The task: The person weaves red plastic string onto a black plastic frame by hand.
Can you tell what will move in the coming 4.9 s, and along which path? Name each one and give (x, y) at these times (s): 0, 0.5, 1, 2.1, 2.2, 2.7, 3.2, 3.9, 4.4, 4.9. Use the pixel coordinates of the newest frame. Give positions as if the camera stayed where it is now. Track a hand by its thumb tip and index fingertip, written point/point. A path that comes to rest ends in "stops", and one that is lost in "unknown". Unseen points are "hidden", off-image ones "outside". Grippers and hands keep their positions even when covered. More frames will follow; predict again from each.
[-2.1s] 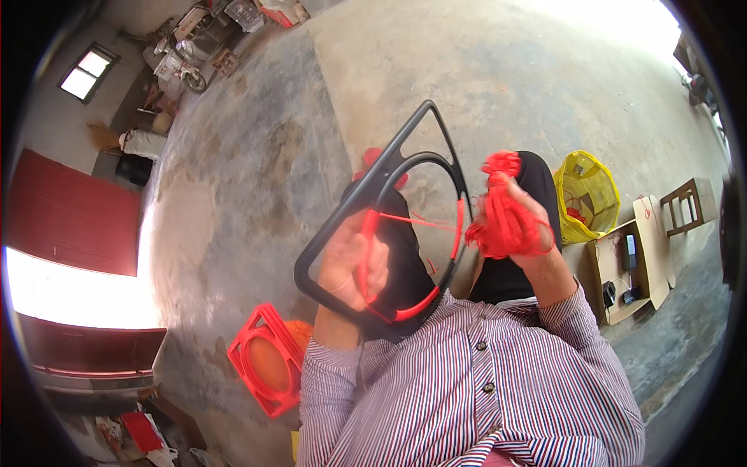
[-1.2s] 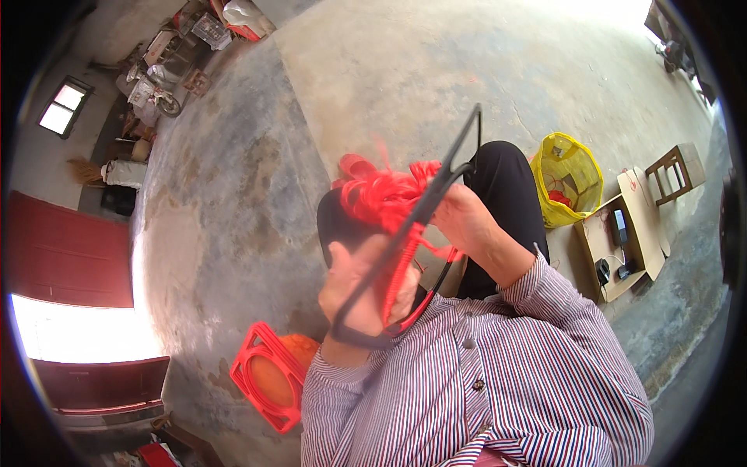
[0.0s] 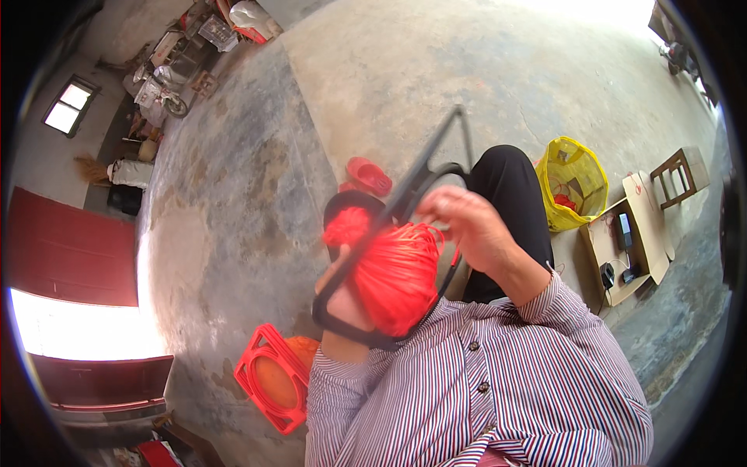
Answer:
black plastic frame with inner ring: (403, 239) (411, 235) (386, 242) (374, 247) (374, 246) (373, 242) (388, 240) (445, 253) (398, 237) (372, 244)
bundle of red plastic string: (388, 266) (451, 245) (495, 218) (435, 268) (438, 266) (447, 251) (401, 281) (426, 277) (468, 235) (526, 168)
left hand: (346, 247)/(381, 218) (334, 251)/(391, 225) (341, 259)/(348, 220) (317, 239)/(346, 253) (314, 233)/(346, 241) (319, 237)/(344, 249) (324, 249)/(363, 227) (383, 245)/(405, 222) (369, 255)/(368, 220) (315, 247)/(326, 225)
right hand: (441, 209)/(420, 205) (476, 204)/(457, 214) (514, 165)/(473, 177) (419, 228)/(403, 253) (424, 225)/(407, 250) (440, 207)/(422, 228) (418, 288)/(386, 243) (421, 221)/(373, 216) (533, 180)/(471, 186) (548, 128)/(523, 121)

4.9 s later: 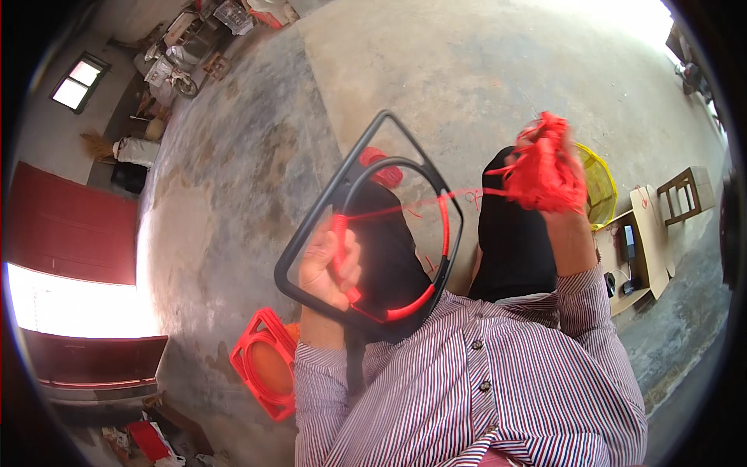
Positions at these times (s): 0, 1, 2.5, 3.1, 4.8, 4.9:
black plastic frame with inner ring: (385, 233) (476, 239) (421, 224) (467, 240) hidden hidden
bundle of red plastic string: (544, 169) (439, 265) (408, 258) (438, 275) (389, 161) (388, 163)
left hand: (326, 233)/(339, 211) (371, 219)/(420, 213) (327, 220)/(400, 194) (401, 231)/(428, 215) unknown
right hand: (568, 132)/(544, 124) (437, 196)/(405, 210) (416, 272)/(424, 246) (453, 218)/(425, 216) (423, 149)/(402, 160) (417, 160)/(404, 167)

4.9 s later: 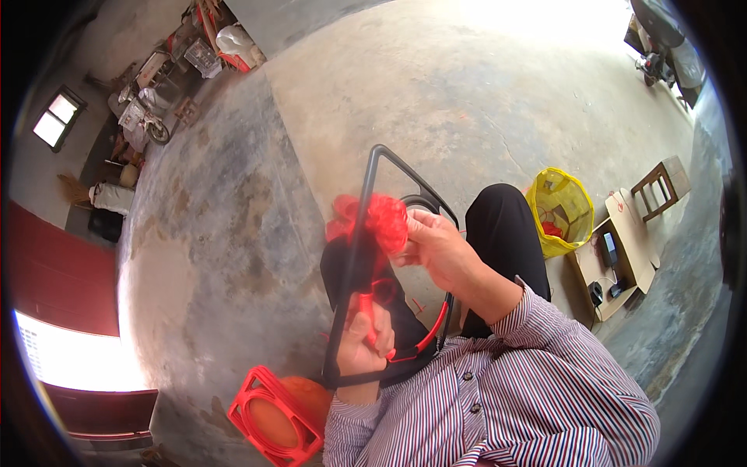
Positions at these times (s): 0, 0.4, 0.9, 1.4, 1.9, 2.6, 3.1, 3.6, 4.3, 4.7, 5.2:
black plastic frame with inner ring: hidden (388, 272) (379, 276) (386, 278) (391, 283) (373, 291) (404, 293) (411, 293) (391, 296) (412, 290) (423, 292)
bundle of red plastic string: (373, 222) (377, 212) (468, 259) (436, 292) (431, 294) (448, 262) (397, 283) (363, 260) (469, 302) (414, 274) (390, 285)
right hand: (402, 216)/(390, 224) (393, 225)/(389, 186) (487, 219)/(461, 250) (440, 256)/(426, 286) (419, 308)/(406, 290) (453, 241)/(434, 257) (394, 259)/(389, 261) (403, 278)/(391, 255) (465, 291)/(434, 261) (410, 265)/(406, 259) (397, 292)/(390, 255)

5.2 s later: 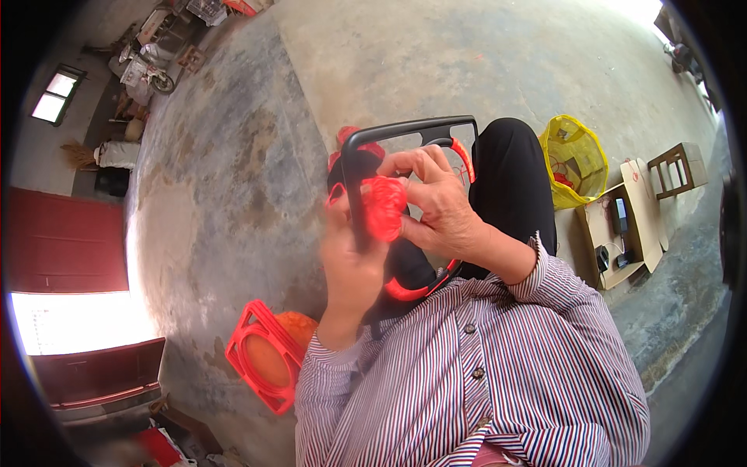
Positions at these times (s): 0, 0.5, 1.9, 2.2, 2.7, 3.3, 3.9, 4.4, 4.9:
black plastic frame with inner ring: (417, 218) (398, 218) (405, 216) (417, 213) (424, 213) (383, 216) (416, 212) (390, 218) (419, 211)
bundle of red plastic string: (381, 207) (453, 256) (490, 209) (416, 195) (391, 180) (510, 195) (371, 188) (562, 227) (403, 189)
left hand: (381, 225)/(371, 199) (354, 226)/(361, 229) (363, 222)/(368, 226) (378, 223)/(379, 221) (400, 218)/(396, 219) (334, 220)/(341, 228) (390, 223)/(380, 210) (346, 225)/(345, 218) (386, 221)/(380, 206)
right hand: (389, 216)/(382, 173) (469, 236)/(436, 220) (498, 182)/(477, 183) (416, 194)/(413, 193) (400, 201)/(397, 167) (513, 167)/(498, 170) (406, 204)/(404, 170) (586, 190)/(539, 191) (415, 194)/(411, 189)

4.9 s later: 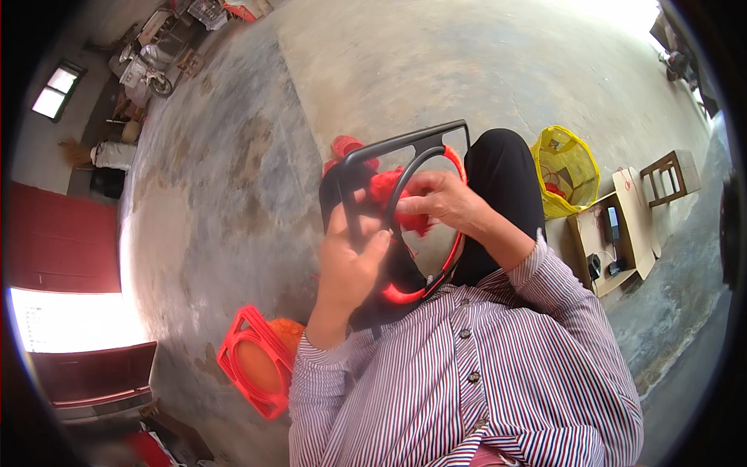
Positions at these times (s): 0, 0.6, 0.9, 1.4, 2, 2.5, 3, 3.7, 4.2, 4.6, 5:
black plastic frame with inner ring: (412, 219) (405, 218) (377, 227) (410, 217) (389, 220) (401, 220) (417, 218) (406, 219) (416, 218) (415, 219) (392, 220)
bundle of red plastic string: (397, 198) (438, 160) (518, 251) (375, 201) (500, 193) (416, 198) (400, 187) (403, 206) (383, 182) (380, 201) (488, 173)
left hand: (379, 229)/(374, 215) (373, 228)/(335, 190) (337, 231)/(341, 232) (378, 234)/(377, 227) (352, 232)/(336, 211) (362, 229)/(366, 228) (390, 225)/(363, 185) (366, 226)/(368, 228) (390, 225)/(379, 203) (394, 223)/(383, 190) (362, 224)/(342, 201)
right hand: (408, 203)/(405, 198) (487, 149)/(463, 128) (529, 233)/(496, 231) (398, 206)/(388, 198) (525, 165)/(483, 155) (408, 198)/(409, 197) (397, 203)/(398, 164) (402, 201)/(412, 194) (394, 198)/(395, 174) (391, 220)/(396, 182) (511, 148)/(469, 144)

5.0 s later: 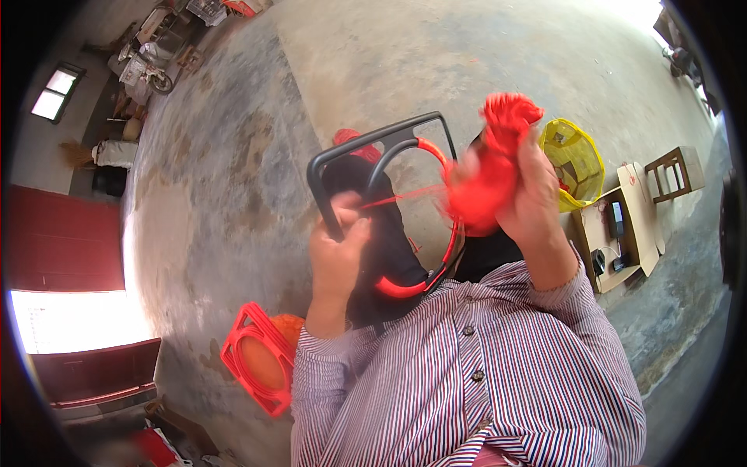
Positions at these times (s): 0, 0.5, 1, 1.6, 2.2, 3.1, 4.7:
black plastic frame with inner ring: (397, 214) (407, 213) (421, 214) (394, 214) (412, 213) (395, 216) (377, 225)
bundle of red plastic string: (496, 166) (418, 198) (392, 193) (469, 247) (380, 186) (481, 225) (521, 231)
left hand: (365, 218)/(345, 194) (367, 217)/(373, 217) (392, 215)/(376, 178) (358, 219)/(362, 221) (371, 222)/(373, 220) (349, 213)/(356, 220) (321, 223)/(330, 226)
right hand: (520, 140)/(477, 135) (411, 179)/(404, 175) (396, 198)/(394, 168) (482, 222)/(443, 214) (393, 193)/(380, 184) (497, 206)/(480, 194) (509, 213)/(501, 207)

